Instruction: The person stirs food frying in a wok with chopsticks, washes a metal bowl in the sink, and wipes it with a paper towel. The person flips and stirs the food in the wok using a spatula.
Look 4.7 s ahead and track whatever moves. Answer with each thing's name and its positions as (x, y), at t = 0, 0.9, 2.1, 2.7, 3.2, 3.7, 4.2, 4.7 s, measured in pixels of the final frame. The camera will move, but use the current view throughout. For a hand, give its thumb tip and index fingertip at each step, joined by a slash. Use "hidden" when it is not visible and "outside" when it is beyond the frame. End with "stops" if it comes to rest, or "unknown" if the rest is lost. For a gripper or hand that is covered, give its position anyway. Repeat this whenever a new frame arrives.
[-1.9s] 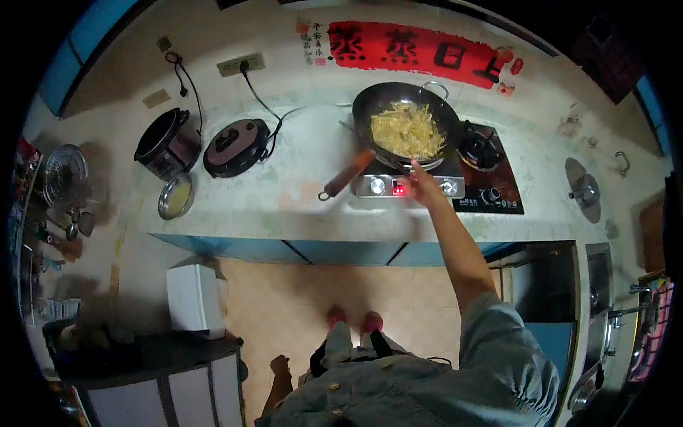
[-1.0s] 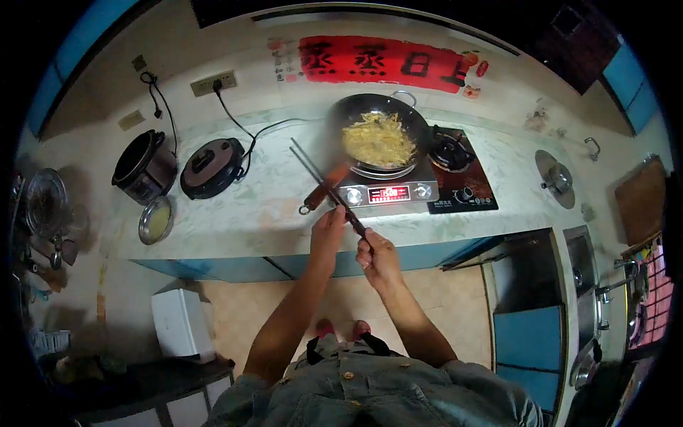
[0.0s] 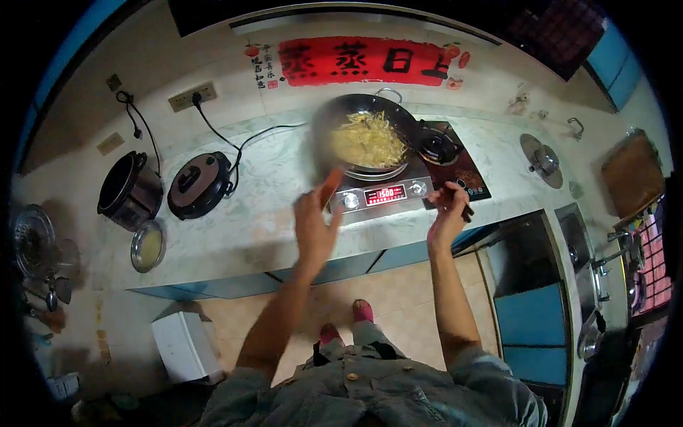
pair of dark chopsticks: (441, 188) (404, 116) (375, 121) (409, 132) (416, 156) (413, 158) (413, 159) (373, 158)
left hand: (342, 209)/(321, 186) (348, 211)/(344, 220) (346, 209)/(341, 220) (339, 213)/(339, 217) (351, 215)/(349, 221) (344, 215)/(341, 219) (342, 214)/(340, 218) (303, 275)/(312, 285)
right hand: (462, 192)/(449, 186) (414, 110)/(416, 110) (382, 119)/(382, 117) (423, 125)/(418, 125) (437, 152)/(429, 154) (431, 151)/(425, 153) (428, 155)/(424, 159) (386, 153)/(384, 157)

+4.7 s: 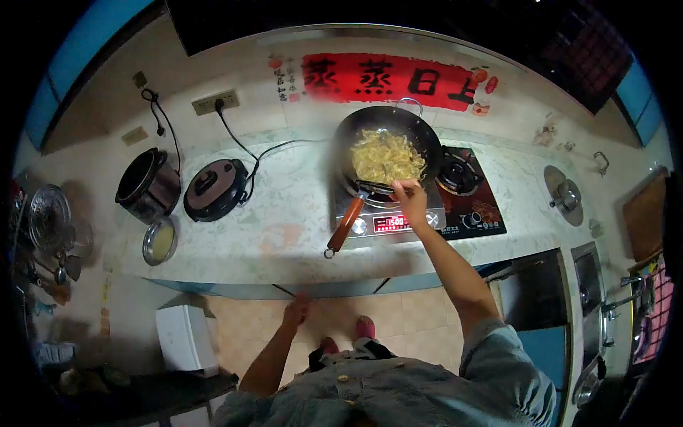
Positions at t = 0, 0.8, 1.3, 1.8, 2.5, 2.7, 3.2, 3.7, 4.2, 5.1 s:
pair of dark chopsticks: (382, 188) (405, 192) (420, 199) (420, 203) (419, 202) (421, 201) (428, 189) (426, 186) (433, 174) (439, 156)
left hand: (302, 293)/(310, 304) (285, 344)/(281, 343) (286, 373)/(285, 372) (286, 352)/(285, 350) (289, 365)/(288, 366) (285, 357)/(284, 357) (287, 362)/(286, 363) (287, 364)/(286, 365) (286, 363)/(286, 364) (299, 373)/(297, 373)
right hand: (396, 183)/(394, 187) (419, 185)/(421, 187) (441, 198)/(437, 202) (435, 201)/(435, 204) (435, 200)/(435, 202) (436, 198)/(435, 200) (447, 181)/(450, 185) (447, 178)/(448, 183) (447, 172)/(448, 177) (451, 153)/(451, 154)

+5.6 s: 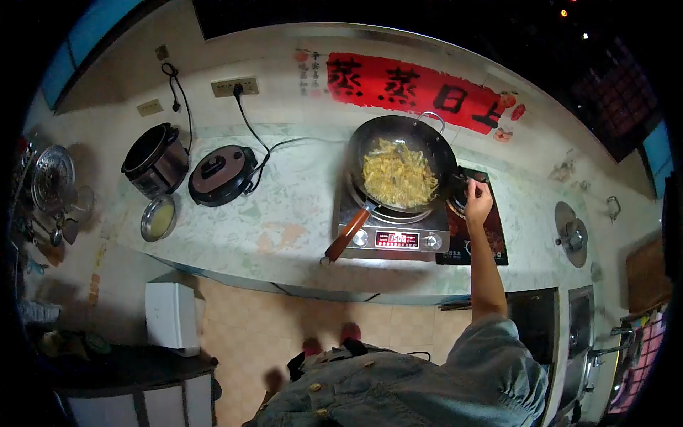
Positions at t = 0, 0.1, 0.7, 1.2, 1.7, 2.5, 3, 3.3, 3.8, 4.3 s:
pair of dark chopsticks: (461, 180) (462, 182) (428, 209) (424, 226) (425, 227) (424, 228) (425, 228) (426, 226) (436, 225) (440, 227)
left hand: (280, 368)/(278, 372) (279, 369)/(277, 370) (274, 359)/(272, 359) (276, 349)/(274, 347) (273, 352)/(272, 356) (272, 349)/(272, 344) (278, 359)/(277, 358) (297, 298)/(305, 304) (331, 242)/(336, 256) (344, 242)/(341, 249)
right hand: (472, 182)/(472, 182) (472, 184)/(472, 185) (451, 221)/(446, 217) (442, 235)/(438, 232) (444, 235)/(439, 236) (444, 237)/(438, 237) (443, 236)/(438, 236) (444, 232)/(439, 233) (452, 228)/(447, 231) (456, 225)/(451, 226)

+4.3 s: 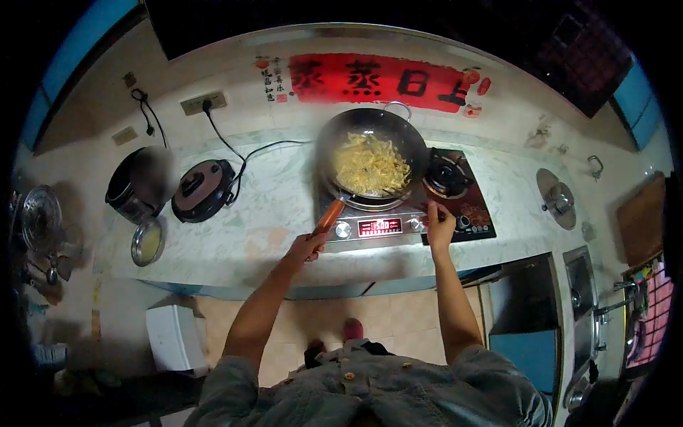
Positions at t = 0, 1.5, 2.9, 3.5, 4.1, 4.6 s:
pair of dark chopsticks: (417, 206) (435, 191) (403, 196) (369, 194) (360, 187) (360, 188)
left hand: (326, 235)/(324, 243) (331, 237)/(331, 249) (319, 233)/(322, 245) (277, 292)/(295, 295) (279, 332)/(284, 329) (278, 324)/(286, 323)
right hand: (433, 201)/(428, 204) (449, 192)/(444, 195) (420, 196)/(417, 196) (377, 211)/(374, 204) (365, 210)/(362, 204) (358, 216)/(359, 206)

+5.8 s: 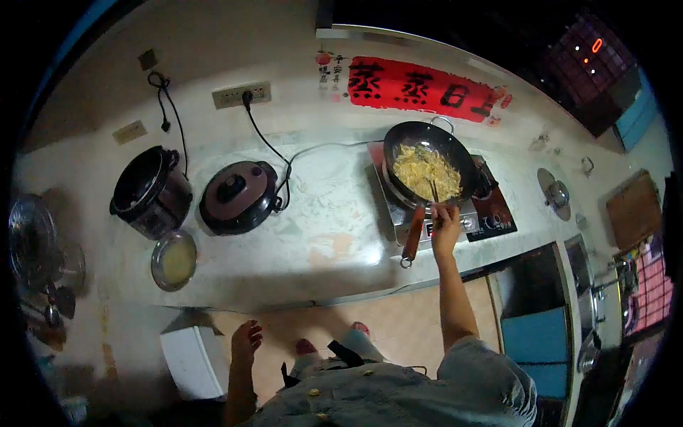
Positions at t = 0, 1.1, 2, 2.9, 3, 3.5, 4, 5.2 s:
pair of dark chopsticks: (435, 197) (466, 205) (485, 199) (472, 200) (469, 199) hidden hidden hidden
left hand: (248, 322)/(255, 323) (333, 303)/(334, 305) (425, 303)/(422, 303) (429, 300)/(426, 300) (434, 300)/(431, 300) (543, 278)/(540, 284) (576, 264)/(574, 260) (586, 265)/(585, 265)
right hand: (434, 210)/(436, 207) (458, 221)/(460, 220) (479, 216)/(481, 214) (468, 221)/(474, 206) (466, 230)/(474, 207) (562, 286)/(562, 281) (587, 318)/(584, 318) (602, 299)/(597, 302)

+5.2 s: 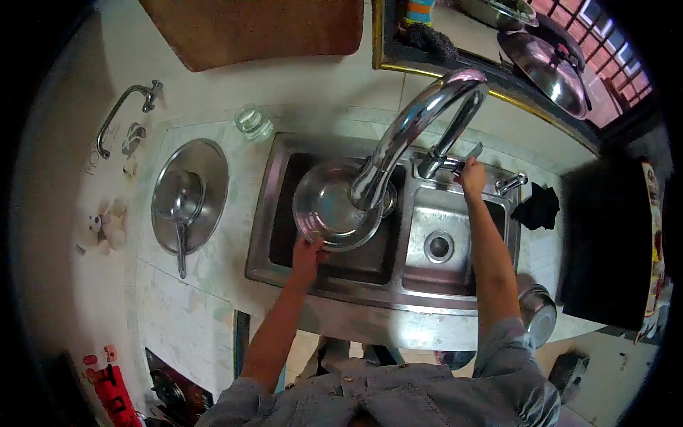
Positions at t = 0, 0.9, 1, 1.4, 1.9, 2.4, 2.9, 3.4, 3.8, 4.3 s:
large steel bowl: (337, 206) (341, 234) (332, 219) (346, 215) (340, 223) (336, 227) (329, 218) (297, 238) (232, 223) (248, 245)
left hand: (321, 238)/(321, 233) (318, 257)/(313, 252) (315, 249)/(311, 246) (326, 244)/(318, 243) (318, 245)/(313, 238) (314, 250)/(304, 238) (288, 244)/(290, 217) (278, 250)/(284, 227) (244, 235)/(239, 214) (261, 247)/(263, 231)
right hand: (469, 156)/(462, 170) (465, 157)/(473, 155) (466, 156)/(474, 155) (414, 205)/(424, 199) (376, 213)/(380, 213) (429, 188)/(442, 188) (468, 154)/(473, 154) (431, 252)/(433, 232) (376, 256)/(372, 239) (327, 257)/(327, 244)

